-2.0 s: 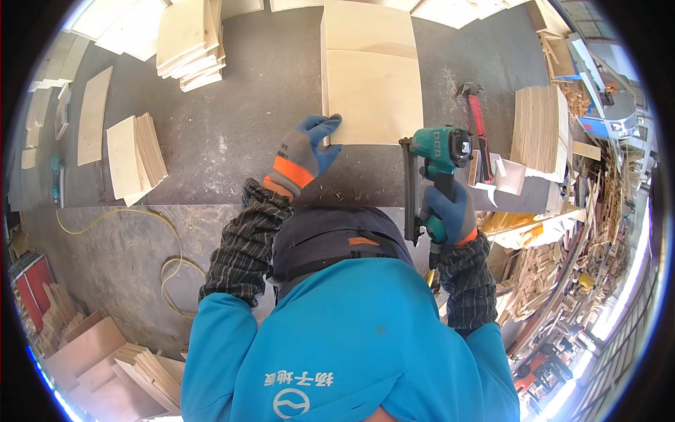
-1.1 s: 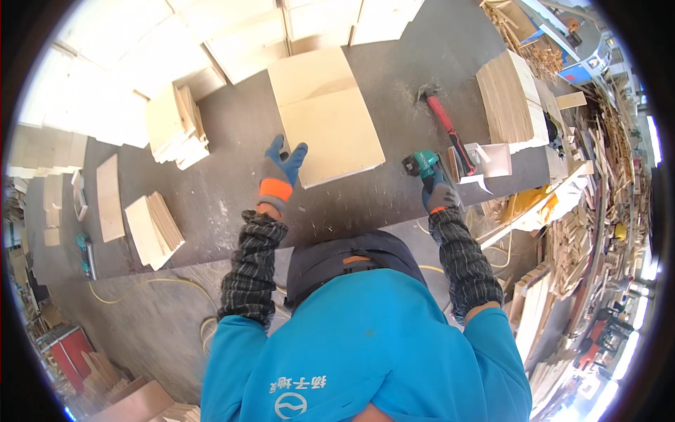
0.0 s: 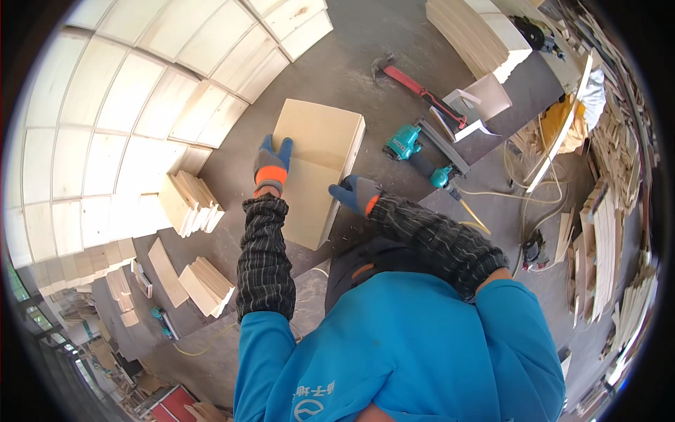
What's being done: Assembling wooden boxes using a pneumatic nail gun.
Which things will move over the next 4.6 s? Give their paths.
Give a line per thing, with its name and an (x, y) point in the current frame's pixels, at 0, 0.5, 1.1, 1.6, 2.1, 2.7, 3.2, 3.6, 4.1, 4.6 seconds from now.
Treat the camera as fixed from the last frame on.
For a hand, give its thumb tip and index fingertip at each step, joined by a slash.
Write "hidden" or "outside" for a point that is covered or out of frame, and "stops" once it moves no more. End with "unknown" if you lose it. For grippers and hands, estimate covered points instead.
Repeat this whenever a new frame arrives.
teal pneumatic nail gun: (422, 154) (422, 154) (420, 154) (433, 136) (416, 142) (412, 137) (419, 135) (413, 137) (473, 132) (501, 145)
left hand: (289, 139)/(272, 136) (289, 138)/(279, 139) (287, 142)/(279, 140) (290, 137)/(281, 135) (289, 135)/(281, 134) (287, 135)/(281, 136) (289, 135)/(283, 135) (288, 135)/(282, 136) (293, 135)/(274, 124) (483, 200)/(462, 153)
right hand: (334, 189)/(345, 189) (330, 192)/(344, 196) (406, 168)/(417, 144) (432, 153)/(433, 137) (416, 163)/(415, 160) (409, 158)/(407, 154) (416, 157)/(412, 152) (407, 156)/(405, 154) (486, 140)/(462, 133) (518, 153)/(495, 136)

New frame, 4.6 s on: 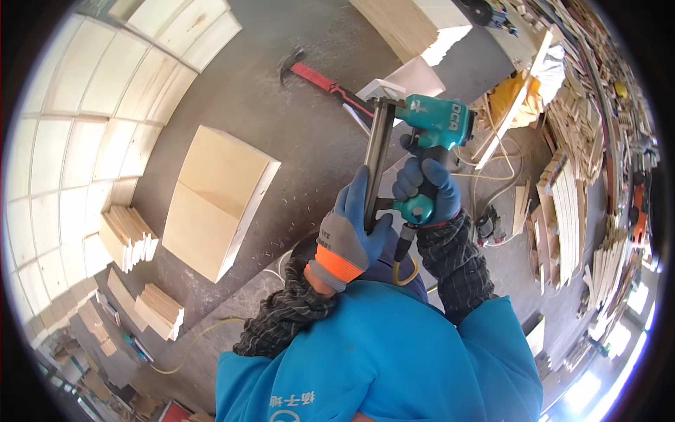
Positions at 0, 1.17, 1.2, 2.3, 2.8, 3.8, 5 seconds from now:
teal pneumatic nail gun: (420, 148) (519, 204) (520, 207) (534, 216) (543, 201) (528, 172) (523, 198)
silver strip of nails: hidden hidden hidden (383, 83) (450, 120) (475, 96) (506, 152)
left hand: (392, 220)/(363, 169) (388, 106)/(398, 101) (388, 103)/(399, 99) (382, 83)/(381, 81) (448, 115)/(453, 119) (476, 91)/(480, 105) (489, 161)/(488, 160)
right hand: (435, 163)/(407, 141) (527, 212)/(519, 207) (527, 213)/(520, 213) (532, 223)/(525, 221) (537, 217)/(531, 207) (517, 198)/(512, 157) (542, 231)/(525, 188)

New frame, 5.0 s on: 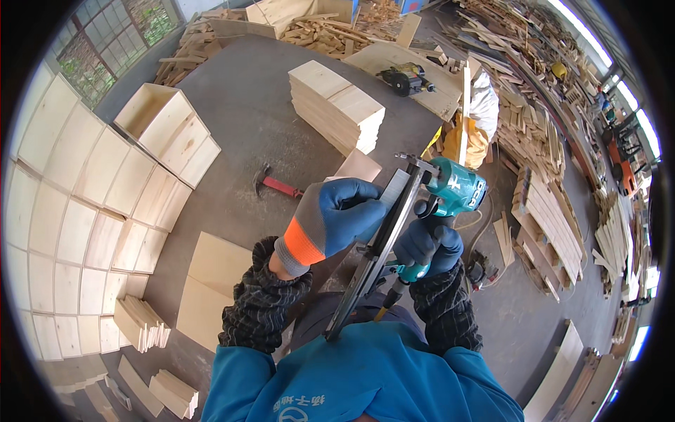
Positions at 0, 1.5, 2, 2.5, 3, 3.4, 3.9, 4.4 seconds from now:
teal pneumatic nail gun: (424, 216) (388, 224) (353, 231) (390, 232) (355, 242) (304, 253) (273, 259) (274, 259)
left hand: (378, 202)/(382, 202) (326, 290)/(321, 264) (299, 271)/(294, 254) (263, 265)/(253, 243) (262, 264)/(257, 251) stops
right hand: (450, 231)/(423, 209) (416, 212)/(393, 199) (375, 218)/(344, 210) (401, 235)/(384, 218) (359, 255)/(350, 237) (313, 273)/(307, 262) (281, 274)/(280, 267) (283, 274)/(283, 267)

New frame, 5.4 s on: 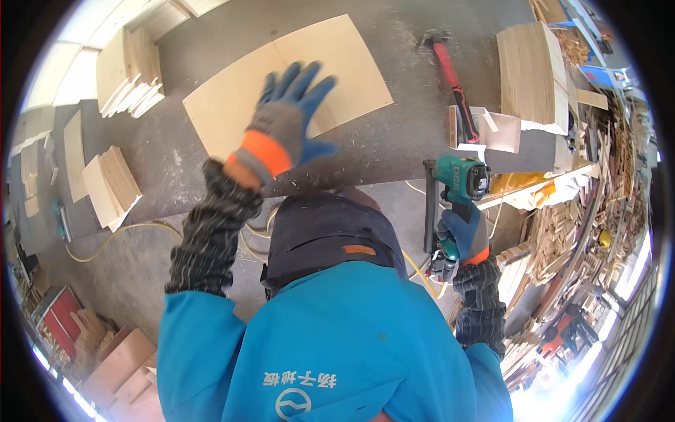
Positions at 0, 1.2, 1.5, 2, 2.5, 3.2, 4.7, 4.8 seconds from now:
light plywood box: (287, 90) (280, 100) stops
teal pneumatic nail gun: (454, 195) (375, 160) (357, 159) (355, 157) (366, 156) (381, 150) (415, 138) (415, 137)
left hand: (333, 145)/(339, 80) (291, 146)/(278, 111) stops
right hand: (449, 213)/(446, 198) (375, 190)/(369, 174) (356, 186)/(352, 171) (353, 185)/(349, 167) (363, 181)/(360, 169) (377, 172)/(373, 158) (410, 155)/(409, 146) (410, 154)/(409, 144)

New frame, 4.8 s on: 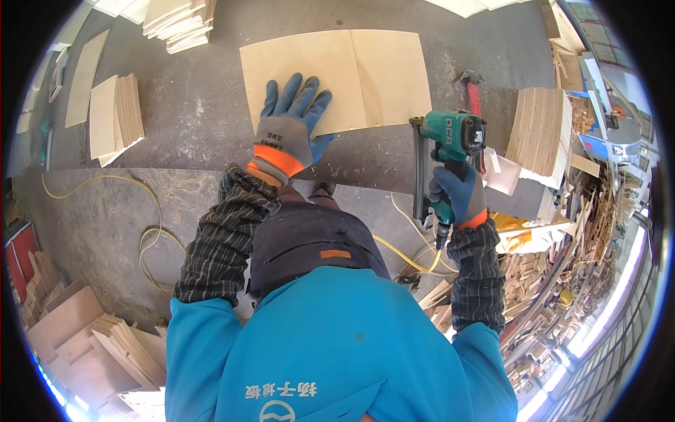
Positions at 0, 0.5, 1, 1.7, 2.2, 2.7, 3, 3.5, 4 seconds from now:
light plywood box: (337, 82) (340, 80) (342, 77) (360, 69) (356, 67) stops
teal pneumatic nail gun: (446, 156) (448, 156) (472, 185) (413, 161) (388, 148) (385, 148) (369, 151) (366, 151) (352, 154)
right hand: (440, 169)/(438, 160) (440, 168)/(438, 161) (464, 199)/(461, 181) (406, 182)/(401, 171) (382, 167)/(376, 153) (376, 168)/(375, 157) (361, 171)/(360, 160) (358, 175)/(357, 158) (346, 176)/(344, 161)

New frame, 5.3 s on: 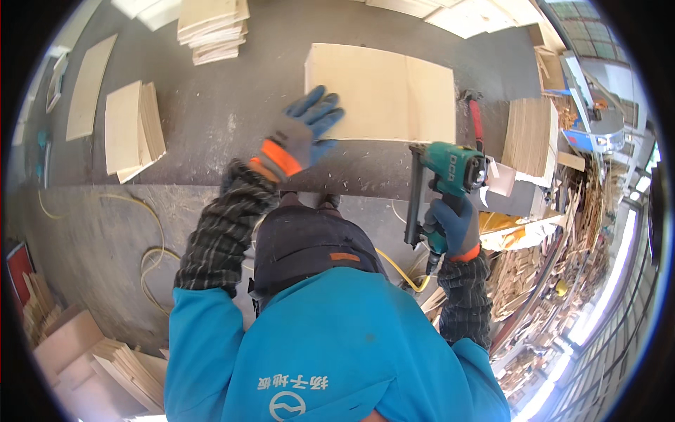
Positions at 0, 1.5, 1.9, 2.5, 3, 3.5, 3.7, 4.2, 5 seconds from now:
light plywood box: (380, 95) (347, 74) (343, 76) (342, 77) (342, 77) (343, 76) (342, 76) (341, 75) (360, 69)
teal pneumatic nail gun: (445, 188) (455, 214) (438, 184) (425, 171) (426, 172) (432, 173) (422, 174) (411, 175) (432, 180)
left hand: (332, 138)/(344, 110) (360, 145)/(373, 120) (366, 145)/(374, 122) (370, 147)/(376, 124) (370, 145)/(377, 125) (370, 146)/(377, 124) (369, 147)/(378, 124) (363, 146)/(378, 123) (362, 139)/(354, 101)
right hand: (438, 202)/(432, 185) (452, 225)/(448, 213) (435, 202)/(430, 194) (423, 187)/(417, 178) (423, 189)/(418, 180) (428, 190)/(422, 179) (419, 191)/(412, 180) (411, 188)/(403, 179) (427, 196)/(421, 184)

